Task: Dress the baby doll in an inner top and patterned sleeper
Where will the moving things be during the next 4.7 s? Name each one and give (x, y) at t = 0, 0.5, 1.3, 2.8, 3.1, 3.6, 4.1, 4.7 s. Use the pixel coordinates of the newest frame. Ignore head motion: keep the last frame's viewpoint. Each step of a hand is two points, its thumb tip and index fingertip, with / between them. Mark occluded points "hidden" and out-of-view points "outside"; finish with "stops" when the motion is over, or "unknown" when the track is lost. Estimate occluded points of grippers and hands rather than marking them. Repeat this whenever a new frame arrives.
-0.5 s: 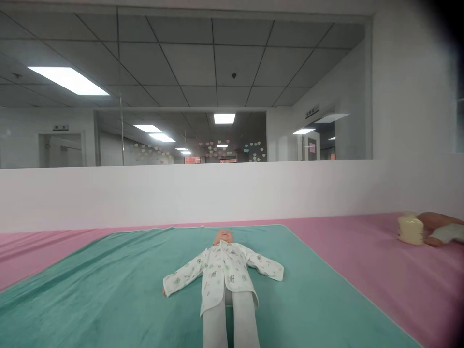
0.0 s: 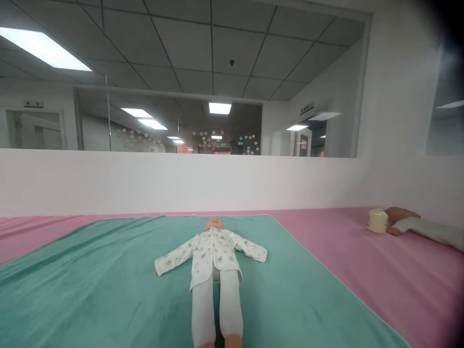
white patterned baby pants: hidden outside (236, 337) (218, 289) (197, 283) (216, 304) (208, 332) (212, 321)

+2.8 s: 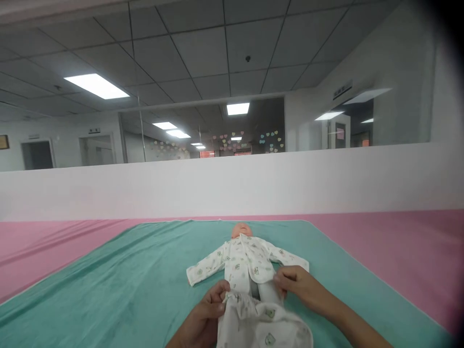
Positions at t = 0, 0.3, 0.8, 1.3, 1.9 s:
white patterned baby pants: (260, 326) (233, 312) outside outside outside
left hand: (227, 311)/(232, 296) (221, 305)/(228, 296) (238, 315)/(247, 312) (242, 333)/(247, 334) (237, 314)/(244, 315)
right hand: (273, 278)/(283, 298) (244, 327)/(247, 320) (254, 294)/(249, 297) (251, 291)/(246, 304) (247, 315)/(236, 304)

